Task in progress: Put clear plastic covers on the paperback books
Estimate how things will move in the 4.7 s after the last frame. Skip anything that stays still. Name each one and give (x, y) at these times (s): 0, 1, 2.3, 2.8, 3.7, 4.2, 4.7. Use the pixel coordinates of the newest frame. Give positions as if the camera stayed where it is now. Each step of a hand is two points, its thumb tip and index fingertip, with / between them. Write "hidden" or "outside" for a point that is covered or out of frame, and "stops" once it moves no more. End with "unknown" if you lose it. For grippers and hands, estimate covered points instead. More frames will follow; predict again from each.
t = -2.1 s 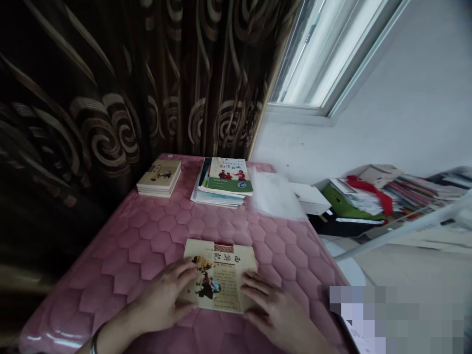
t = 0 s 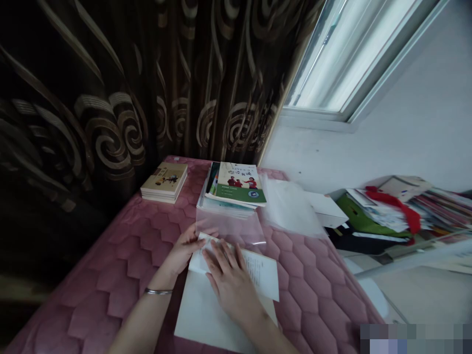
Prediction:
left hand: (207, 241)/(207, 223) (205, 234)/(203, 223) (211, 236)/(203, 228) (211, 237)/(204, 232) (209, 236)/(205, 233) (209, 236)/(204, 232) (196, 233)/(190, 235)
right hand: (210, 271)/(203, 252) (251, 242)/(259, 232) (269, 245)/(269, 249) (266, 244)/(268, 254) stops

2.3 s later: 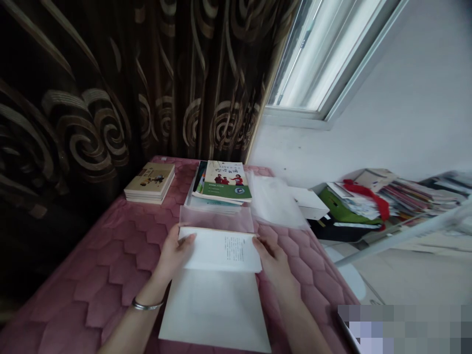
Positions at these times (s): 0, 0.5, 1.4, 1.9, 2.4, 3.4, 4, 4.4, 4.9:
left hand: (195, 234)/(189, 227) (196, 235)/(190, 231) (194, 234)/(190, 232) (194, 234)/(190, 231) (181, 232)/(176, 235) (184, 234)/(181, 240) (184, 233)/(183, 241) (186, 233)/(178, 235) (188, 234)/(187, 233)
right hand: (252, 238)/(253, 243) (250, 238)/(253, 248) (251, 239)/(254, 248) (249, 240)/(252, 252) stops

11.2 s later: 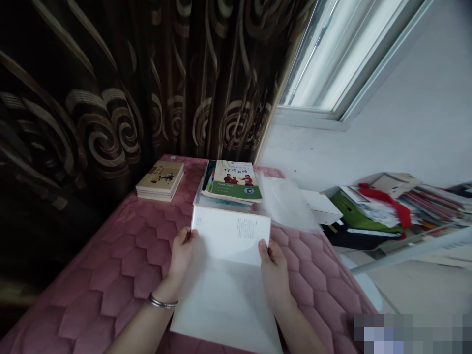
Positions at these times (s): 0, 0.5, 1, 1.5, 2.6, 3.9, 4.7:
clear plastic book cover: (232, 213) (231, 213) (230, 213) (229, 213) (230, 214) (224, 227) (223, 227)
left hand: (197, 231)/(194, 238) (201, 236)/(200, 237) (200, 235)/(195, 243) (200, 234)/(197, 240) (197, 233)/(197, 239) (222, 255)/(227, 238) (220, 253)/(223, 239)
right hand: (261, 242)/(257, 246) (261, 242)/(257, 247) (260, 242)/(256, 248) (259, 240)/(261, 254) (261, 241)/(262, 251) (253, 239)/(252, 244) (227, 254)/(230, 242)

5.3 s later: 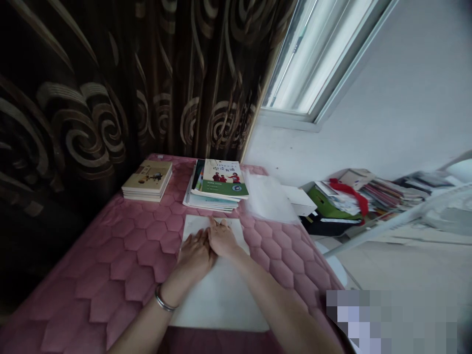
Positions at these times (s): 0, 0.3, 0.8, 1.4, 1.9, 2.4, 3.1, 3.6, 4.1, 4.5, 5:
left hand: (213, 249)/(213, 234) (211, 249)/(212, 236) (210, 244)/(213, 234) (201, 232)/(200, 219) (194, 232)/(187, 219) (193, 246)/(188, 236) (194, 246)/(188, 239) (194, 246)/(188, 239) (192, 245)/(187, 235) (242, 252)/(233, 236) (248, 251)/(240, 238)
right hand: (211, 230)/(209, 218) (233, 231)/(234, 220) (215, 235)/(215, 219) (215, 232)/(216, 219) (216, 231)/(218, 218) (204, 229)/(213, 218) (186, 221)/(197, 218) (187, 213)/(196, 215) (238, 236)/(238, 238) (238, 235)/(237, 237) (238, 220)/(245, 224)

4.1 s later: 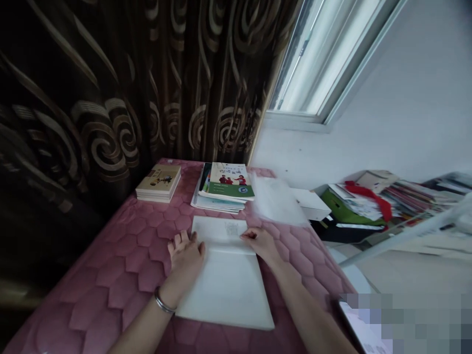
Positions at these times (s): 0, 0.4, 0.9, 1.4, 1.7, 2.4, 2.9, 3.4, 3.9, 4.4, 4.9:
left hand: (199, 243)/(194, 234) (248, 252)/(238, 237) (254, 251)/(246, 238) (254, 251)/(245, 238) (253, 251)/(245, 238) (253, 252)/(243, 236) (197, 234)/(199, 231) (204, 221)/(197, 221) (202, 217)/(197, 216) (203, 222)/(202, 220) (205, 219)/(203, 218)
right hand: (244, 237)/(244, 239) (244, 236)/(243, 237) (245, 221)/(251, 225) (245, 223)/(251, 228) (244, 225)/(250, 230) (247, 235)/(241, 238) (248, 239)/(242, 246) (248, 240)/(243, 246) (249, 226)/(246, 227) (255, 230)/(249, 231) (265, 320)/(260, 294)

